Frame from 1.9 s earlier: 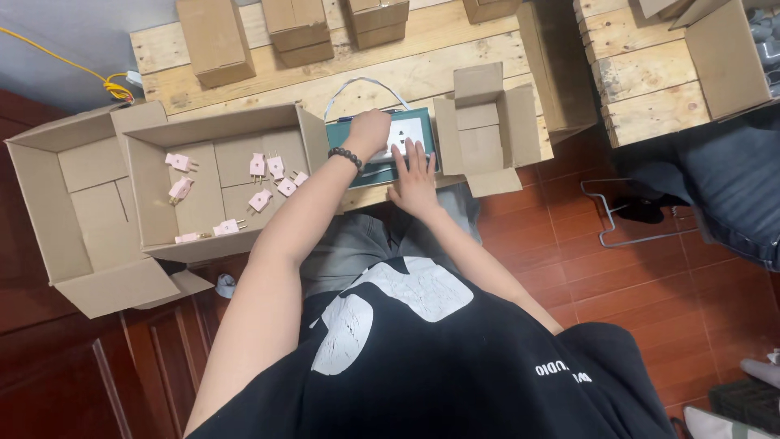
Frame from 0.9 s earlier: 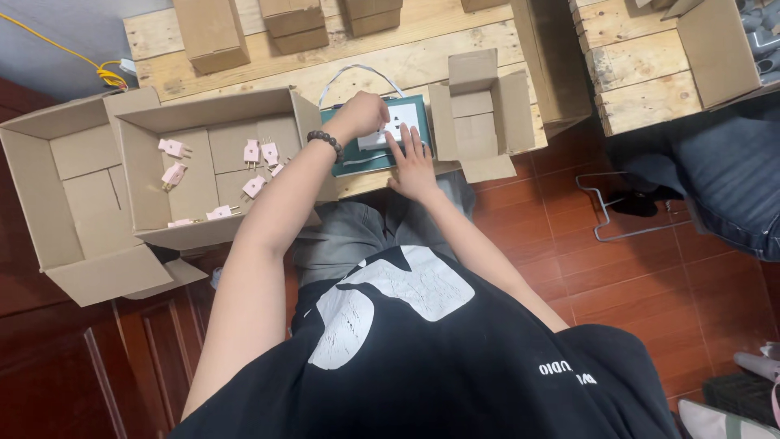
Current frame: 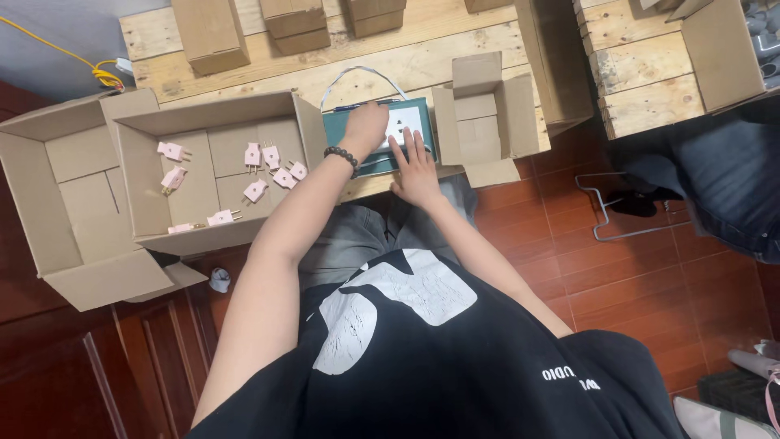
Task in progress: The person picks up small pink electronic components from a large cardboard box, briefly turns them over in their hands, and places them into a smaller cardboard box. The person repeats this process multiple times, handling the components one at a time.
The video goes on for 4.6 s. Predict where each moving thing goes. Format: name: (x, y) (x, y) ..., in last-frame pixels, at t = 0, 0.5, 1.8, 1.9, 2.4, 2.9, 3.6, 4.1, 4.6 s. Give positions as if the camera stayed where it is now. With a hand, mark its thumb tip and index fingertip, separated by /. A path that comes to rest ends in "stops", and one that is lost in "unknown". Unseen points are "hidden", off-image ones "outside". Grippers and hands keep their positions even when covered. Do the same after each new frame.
pink two-pin plug: (389, 117) (391, 112) (394, 103) (384, 107) hidden hidden (389, 185) (407, 207) (409, 212)
left hand: (379, 134)/(380, 120) (390, 117)/(396, 112) (394, 114)/(396, 98) (380, 110)/(390, 104) (383, 119)/(396, 111) (385, 138)/(380, 120) (393, 202)/(389, 166) (405, 220)/(412, 185) (399, 225)/(397, 196)
right hand: (393, 186)/(389, 137) (393, 184)/(389, 135) (394, 182)/(389, 135) (393, 180)/(388, 134) (395, 182)/(391, 135) (395, 184)/(390, 138) (404, 199)/(407, 158) (403, 232)/(418, 195) (413, 227)/(422, 193)

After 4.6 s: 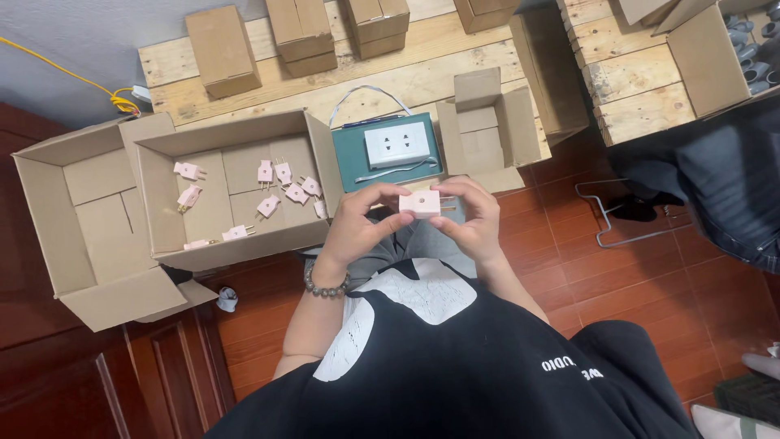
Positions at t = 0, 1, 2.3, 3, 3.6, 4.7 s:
pink two-pin plug: (420, 204) (412, 208) hidden hidden (408, 130) hidden
left hand: (412, 216)/(409, 189) (414, 225)/(407, 194) (382, 131)/(382, 133) (384, 145)/(381, 140) (403, 137)/(408, 136) (407, 140)/(406, 131)
right hand: (425, 218)/(433, 186) (427, 223)/(429, 190) (393, 199)/(389, 151) (397, 199)/(394, 149) (398, 192)/(395, 150) (399, 194)/(399, 155)

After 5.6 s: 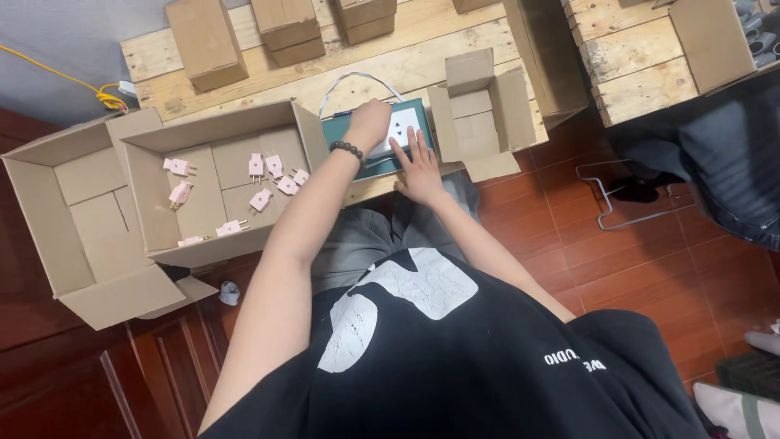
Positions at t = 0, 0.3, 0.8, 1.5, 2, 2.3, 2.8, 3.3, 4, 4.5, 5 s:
pink two-pin plug: hidden hidden (375, 137) (394, 199) (472, 117) (454, 106) (448, 104) (452, 111) stops
pink two-pin plug: (256, 166) (256, 166) (256, 166) (256, 166) (256, 166) (256, 166) (256, 166) (256, 166) (244, 158) (378, 188) (411, 204)
left hand: (381, 124)/(383, 125) (383, 136)/(382, 125) (380, 145)/(370, 132) (397, 214)/(390, 184) (323, 189)/(317, 174) (306, 194)/(307, 185) (302, 194)/(306, 184) (253, 183)/(250, 175) (257, 168)/(240, 157) (370, 203)/(371, 171) (401, 214)/(402, 187)
right hand: (397, 183)/(390, 138) (396, 184)/(390, 139) (395, 188)/(386, 144) (400, 203)/(400, 191) (468, 130)/(472, 123) (457, 111)/(459, 112) (451, 107)/(462, 116) (452, 185)/(452, 183) (474, 220)/(472, 215) (403, 209)/(408, 178) (422, 213)/(428, 190)

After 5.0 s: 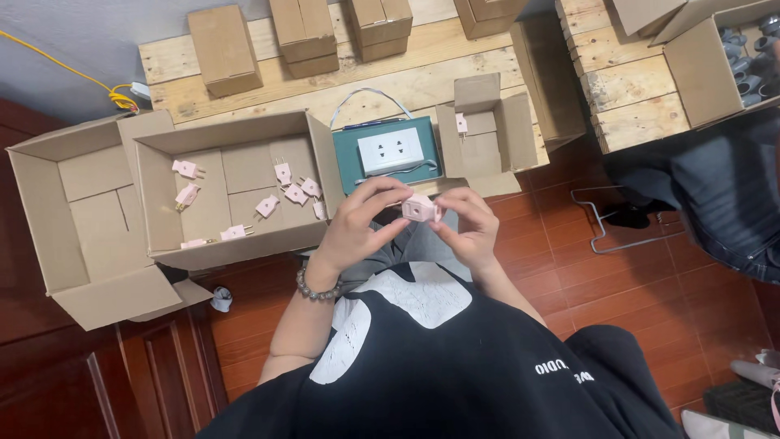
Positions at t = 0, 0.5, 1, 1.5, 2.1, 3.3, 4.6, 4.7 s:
pink two-pin plug: (420, 210) (421, 213) (419, 212) (423, 214) (430, 219) (425, 219) (360, 160) (364, 155)
left hand: (410, 218)/(414, 191) (414, 226)/(412, 197) (412, 226)/(412, 197) (418, 232)/(412, 198) (419, 236)/(419, 204) (421, 232)/(417, 196) (374, 178)/(364, 155) (372, 163)/(368, 145)
right hand: (430, 219)/(438, 197) (431, 220)/(438, 198) (428, 221)/(435, 201) (431, 224)/(438, 202) (436, 226)/(445, 209) (433, 231)/(445, 211) (393, 219)/(396, 186) (392, 213)/(391, 177)

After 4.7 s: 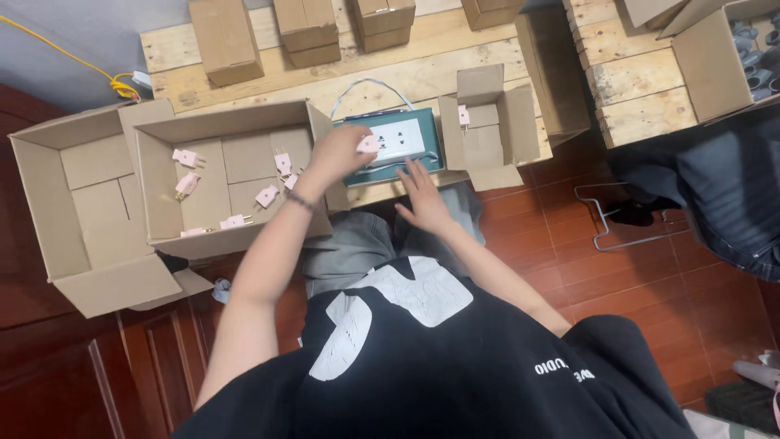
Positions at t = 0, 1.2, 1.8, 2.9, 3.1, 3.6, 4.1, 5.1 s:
pink two-pin plug: (368, 144) hidden (386, 122) hidden hidden hidden hidden (393, 116)
left hand: (377, 152)/(372, 134) (382, 142)/(377, 134) (386, 130)/(381, 120) (401, 129)/(402, 132) (403, 129)/(401, 119) (374, 128)/(385, 130) (378, 133)/(382, 132) (390, 118)/(398, 118)
right hand: (396, 203)/(395, 167) (394, 179)/(397, 140) (398, 187)/(394, 145) (400, 192)/(398, 152) (399, 190)/(396, 148) (399, 186)/(394, 143) stops

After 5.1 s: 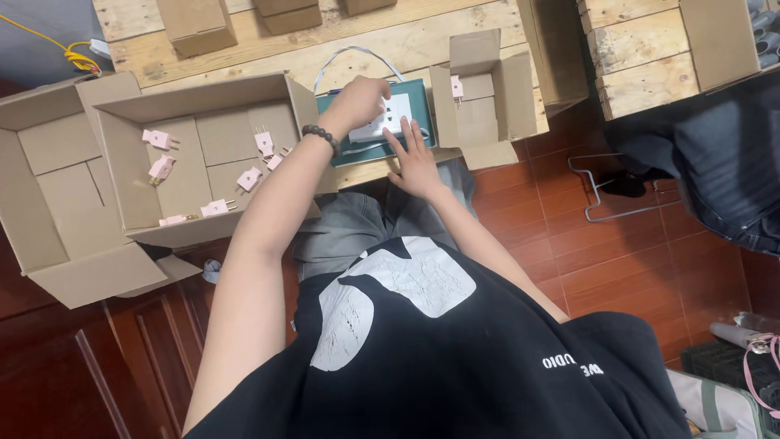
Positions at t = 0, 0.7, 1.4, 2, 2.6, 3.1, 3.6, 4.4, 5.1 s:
pink two-pin plug: (381, 102) (381, 98) (380, 93) hidden hidden (390, 112) (383, 118) (369, 130) (481, 73)
left hand: (378, 105)/(387, 104) (398, 109)/(401, 107) (382, 102)/(383, 90) (371, 110)/(374, 111) (374, 127)/(368, 107) (384, 109)/(393, 111) (385, 115)/(392, 117) (376, 145)/(376, 111) (323, 156)/(312, 131)
right hand: (390, 173)/(384, 128) (393, 175)/(391, 136) (392, 174)/(385, 127) (393, 177)/(387, 131) (393, 178)/(387, 131) (393, 176)/(388, 129) (393, 176)/(389, 139) (387, 152)/(391, 121) (486, 75)/(483, 79)

